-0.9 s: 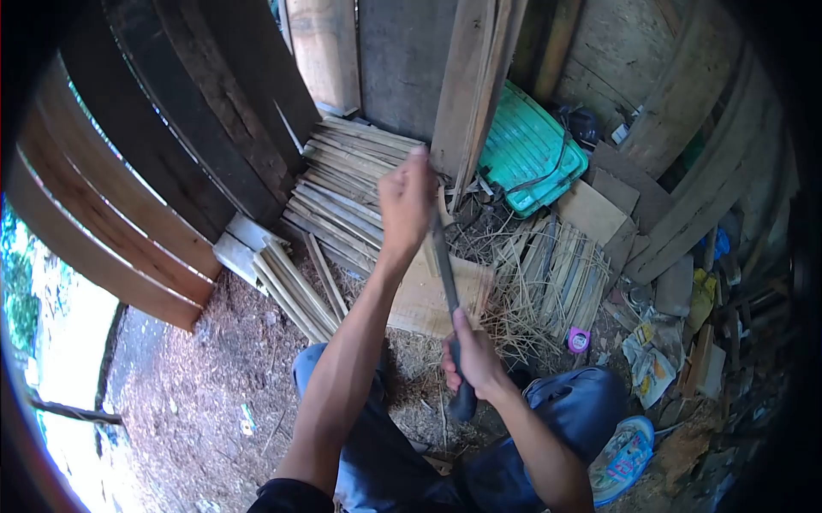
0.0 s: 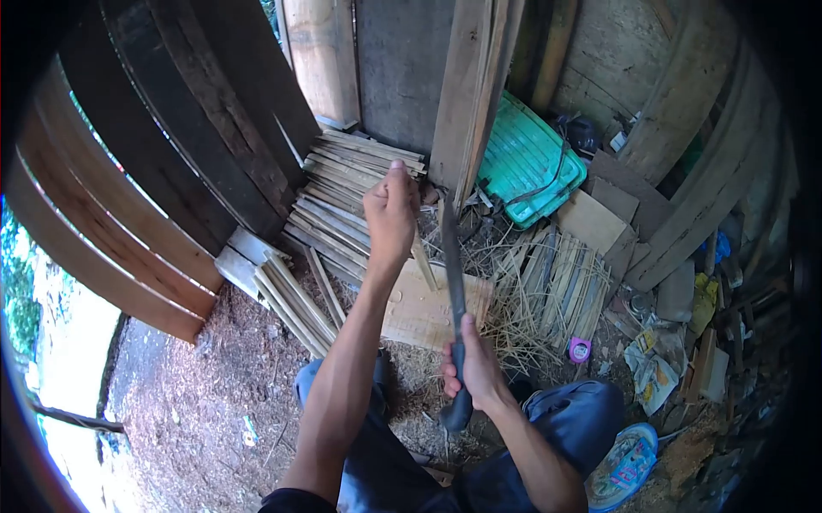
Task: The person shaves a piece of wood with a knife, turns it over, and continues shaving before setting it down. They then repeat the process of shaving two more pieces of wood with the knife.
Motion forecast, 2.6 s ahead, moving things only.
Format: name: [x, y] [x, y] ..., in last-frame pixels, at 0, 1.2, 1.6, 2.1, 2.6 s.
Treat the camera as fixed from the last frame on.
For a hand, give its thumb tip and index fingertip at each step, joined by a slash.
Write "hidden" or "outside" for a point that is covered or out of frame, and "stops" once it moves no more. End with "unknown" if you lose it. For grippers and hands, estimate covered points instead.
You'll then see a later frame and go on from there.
long knife with a dark handle: [457, 301] [450, 335] [449, 248] [449, 283] [436, 334]
pale narrow wooden stick: [419, 253] [409, 253] [399, 255] [410, 264] [394, 263]
left hand: [396, 158]/[407, 200] [378, 164]/[388, 203] [363, 178]/[369, 216] [375, 185]/[377, 222] [322, 193]/[336, 228]
right hand: [472, 315]/[450, 354] [451, 346]/[459, 373] [457, 291]/[437, 333] [458, 312]/[442, 350] [434, 336]/[439, 374]

